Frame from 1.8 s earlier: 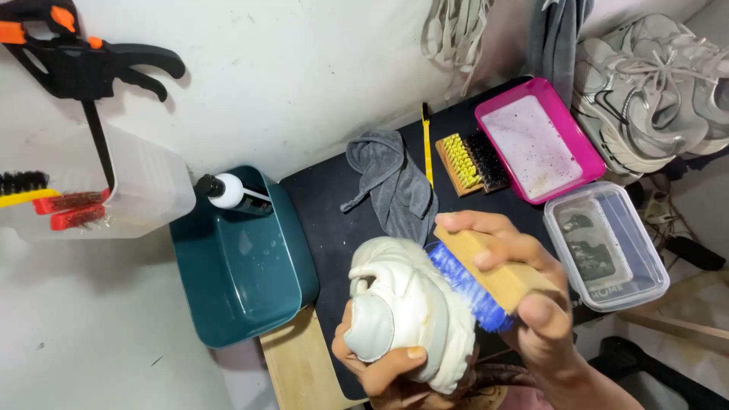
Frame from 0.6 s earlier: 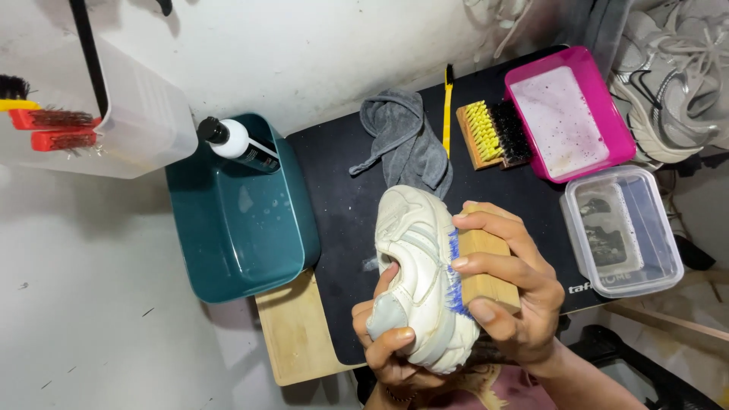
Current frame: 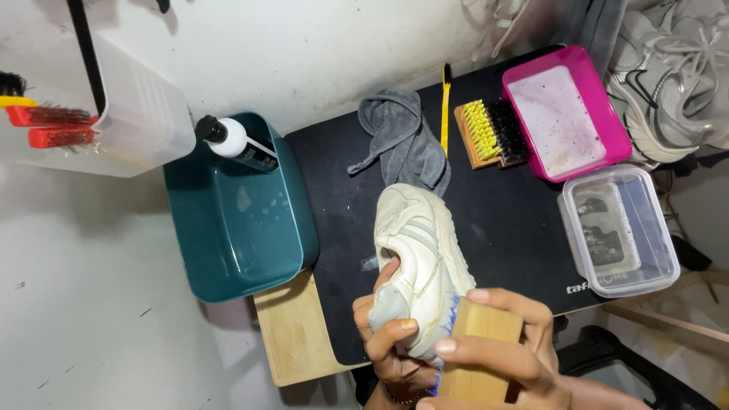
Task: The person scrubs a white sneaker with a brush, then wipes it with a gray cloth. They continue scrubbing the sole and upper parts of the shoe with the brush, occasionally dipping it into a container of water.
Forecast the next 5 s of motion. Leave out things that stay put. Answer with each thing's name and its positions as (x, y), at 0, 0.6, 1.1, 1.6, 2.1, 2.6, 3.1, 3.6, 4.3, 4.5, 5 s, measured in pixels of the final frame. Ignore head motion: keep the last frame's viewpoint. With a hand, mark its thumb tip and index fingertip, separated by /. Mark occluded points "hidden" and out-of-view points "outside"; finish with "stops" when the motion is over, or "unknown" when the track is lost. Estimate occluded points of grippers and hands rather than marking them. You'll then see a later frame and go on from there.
white sneaker with gray stripes: (421, 271) (423, 274) (404, 275) (391, 291) (377, 298) (373, 295) (369, 298) (372, 293) stops
wooden brush with blue bristles: (476, 353) (502, 258) (466, 339) (439, 260) (412, 239) (425, 203) (496, 238) (451, 219) (410, 270) (423, 216) (500, 222)
left hand: (429, 363)/(412, 323) (446, 341)/(417, 327) (405, 348)/(393, 338) (404, 379)/(373, 365) (407, 382)/(341, 370) (386, 381)/(327, 365) (364, 377)/(298, 333) (353, 376)/(296, 319) (358, 374)/(307, 334) stops
right hand: (418, 397)/(421, 407) (488, 304)/(476, 271) (453, 403)/(440, 377) (415, 313)/(411, 283) (392, 276)/(394, 251) (428, 193)/(428, 174) (562, 201)/(488, 214) (474, 228)/(464, 177) (396, 319)/(390, 294) (418, 236)/(416, 210) (573, 185)/(485, 208)

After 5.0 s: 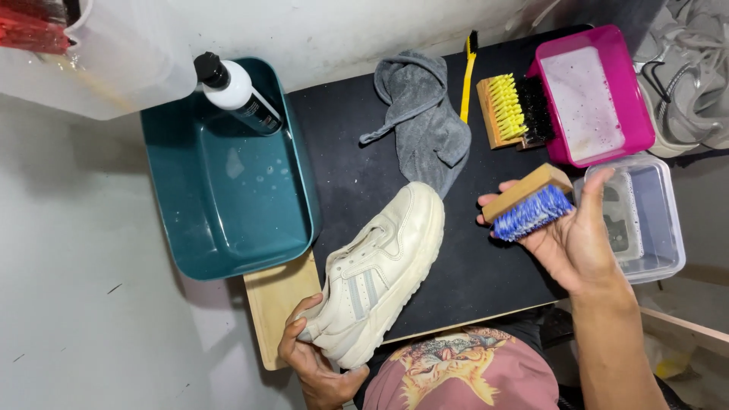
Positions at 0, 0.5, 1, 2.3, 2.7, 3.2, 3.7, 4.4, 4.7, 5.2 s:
white sneaker with gray stripes: (379, 276) (370, 274) (362, 266) (363, 267) (363, 264) (368, 273) (360, 283) (367, 272) (364, 267) (353, 241)
gray cloth: (423, 120) (423, 120) (423, 120) (495, 111) (428, 126) (428, 143) (412, 184) (476, 157) (442, 166) (400, 178)
left hand: (356, 358)/(304, 321) (355, 359)/(299, 325) (359, 348)/(303, 329) (370, 351)/(301, 330) (359, 348)/(298, 323) (382, 352)/(302, 317) (380, 347)/(302, 319) (366, 339)/(305, 347) (386, 342)/(301, 336) (386, 313)/(309, 299)
right hand: (609, 170)/(501, 190) (509, 222)/(536, 215) (508, 214)/(547, 179) (565, 105)/(549, 80) (430, 173)/(409, 144) (441, 229)/(416, 200) (423, 289)/(387, 274) (536, 165)/(521, 134) (473, 184)/(461, 159) (409, 262)/(383, 239)

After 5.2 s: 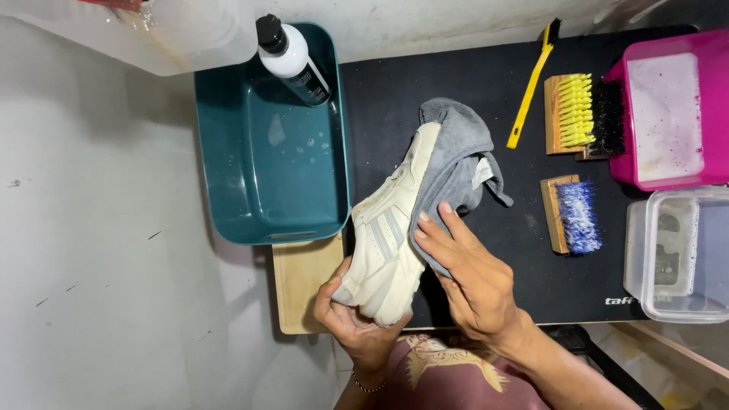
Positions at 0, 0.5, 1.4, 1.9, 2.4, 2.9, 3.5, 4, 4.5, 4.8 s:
white sneaker with gray stripes: (390, 230) (397, 214) (410, 218) (405, 216) (427, 245) (493, 201) (511, 205) (447, 225) (445, 226) (440, 249)
gray cloth: (453, 177) (447, 236) (539, 173) (486, 204) (492, 217) (582, 224) (621, 233) (559, 212) (570, 242) (554, 221)
left hand: (412, 307)/(337, 280) (364, 291)/(363, 269) (424, 289)/(344, 270) (437, 265)/(334, 260) (455, 307)/(369, 255) (529, 213)/(469, 173) (532, 253)/(539, 185) (479, 258)/(464, 196) (470, 255)/(453, 196) (452, 271)/(421, 235)
right hand: (446, 263)/(424, 236) (433, 381)/(401, 347) (591, 177)/(581, 136) (473, 263)/(451, 237) (544, 299)/(514, 263) (595, 278)/(582, 231) (667, 228)/(642, 186) (566, 223)/(538, 194) (646, 246)/(614, 221) (622, 212)/(587, 173)

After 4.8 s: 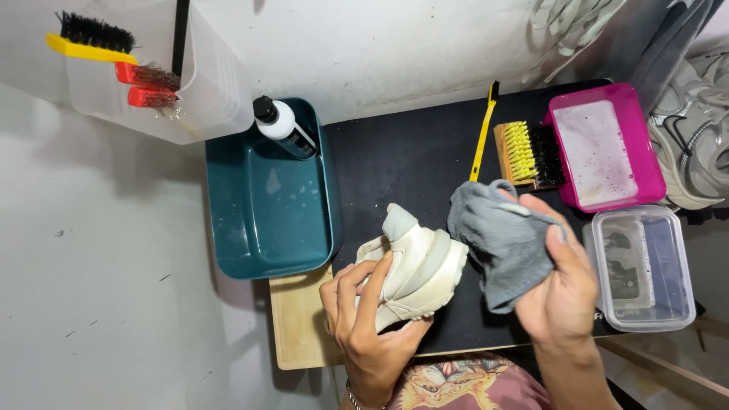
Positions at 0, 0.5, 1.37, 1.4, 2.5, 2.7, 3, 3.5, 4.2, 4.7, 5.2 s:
white sneaker with gray stripes: (408, 271) (403, 271) (409, 279) (410, 279) (405, 260) (416, 265) (410, 254) (414, 260) (415, 274) (407, 253) (397, 252)
gray cloth: (503, 243) (470, 235) (514, 249) (511, 243) (488, 265) (478, 245) (465, 239) (507, 268) (463, 219) (480, 271) (479, 277)
left hand: (422, 291)/(389, 259) (416, 289)/(386, 262) (412, 272)/(398, 233) (414, 271)/(405, 235) (395, 229)/(396, 216) (415, 235)/(409, 218) (391, 224)/(394, 207) (375, 222)/(413, 205) (386, 238)/(397, 226) (366, 213)/(408, 196) (358, 210)/(398, 197)
right hand: (552, 230)/(525, 201) (469, 283)/(461, 233) (578, 258)/(554, 212) (569, 251)/(545, 206) (553, 276)/(523, 261) (513, 256)/(487, 224) (469, 297)/(454, 262) (582, 268)/(539, 240) (474, 255)/(451, 224) (543, 299)/(505, 289) (545, 292)/(511, 258)

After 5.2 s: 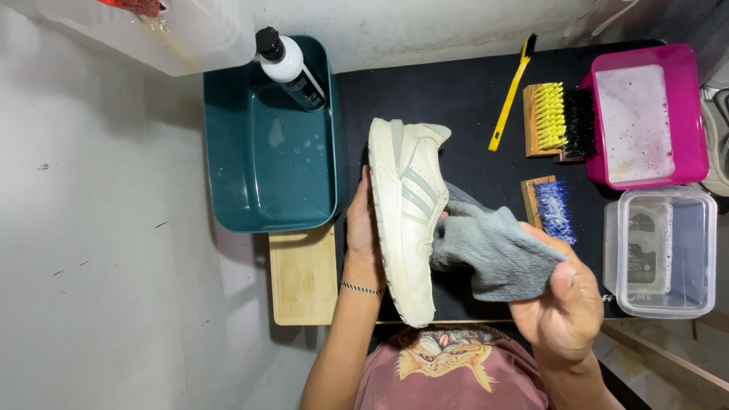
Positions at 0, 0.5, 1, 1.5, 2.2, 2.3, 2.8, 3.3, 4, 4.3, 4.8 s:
white sneaker with gray stripes: (407, 216) (415, 223) (429, 251) (429, 249) (436, 241) (425, 246) (417, 213) (411, 221) (425, 248) (426, 255) (415, 266)
gray cloth: (492, 248) (520, 217) (486, 184) (463, 173) (490, 180) (505, 183) (485, 204) (481, 213) (505, 233) (502, 230) (528, 238)
left hand: (368, 168)/(413, 157) (376, 176)/(418, 163) (426, 229)/(409, 199) (438, 240)/(410, 208) (433, 227)/(415, 198) (415, 206)/(405, 174) (387, 164)/(390, 146) (386, 185)/(390, 168) (389, 199)/(426, 185) (385, 204)/(422, 191) (367, 221)/(407, 197)
right hand: (565, 269)/(530, 231) (594, 232)/(563, 179) (526, 197)/(503, 156) (469, 214)/(451, 183) (532, 189)/(503, 154) (567, 177)/(533, 149) (509, 267)/(503, 246) (528, 242)/(513, 218) (571, 223)/(523, 197) (537, 244)/(522, 208) (576, 260)/(571, 211)

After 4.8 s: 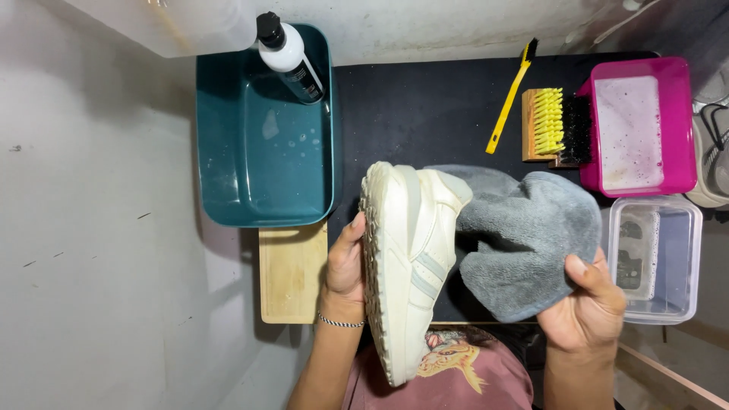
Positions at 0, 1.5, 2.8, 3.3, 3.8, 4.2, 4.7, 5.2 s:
white sneaker with gray stripes: (410, 264) (344, 270) (339, 270) (374, 271) (418, 250) (409, 237) (429, 229) (447, 221)
gray cloth: (524, 239) (434, 209) (412, 161) (449, 177) (476, 184) (503, 246) (548, 185) (575, 230)
left hand: (363, 217)/(404, 194) (302, 225)/(313, 213) (277, 210)/(309, 189) (336, 225)/(347, 188) (392, 209)/(392, 187) (379, 195)/(380, 164) (460, 252)/(432, 210) (485, 267)/(488, 198)
right hand: (570, 263)/(567, 214) (479, 229)/(471, 208) (437, 212)/(487, 153) (484, 180)/(472, 158) (465, 241)/(482, 184) (537, 267)/(538, 232) (559, 239)/(567, 182) (598, 268)/(596, 240)

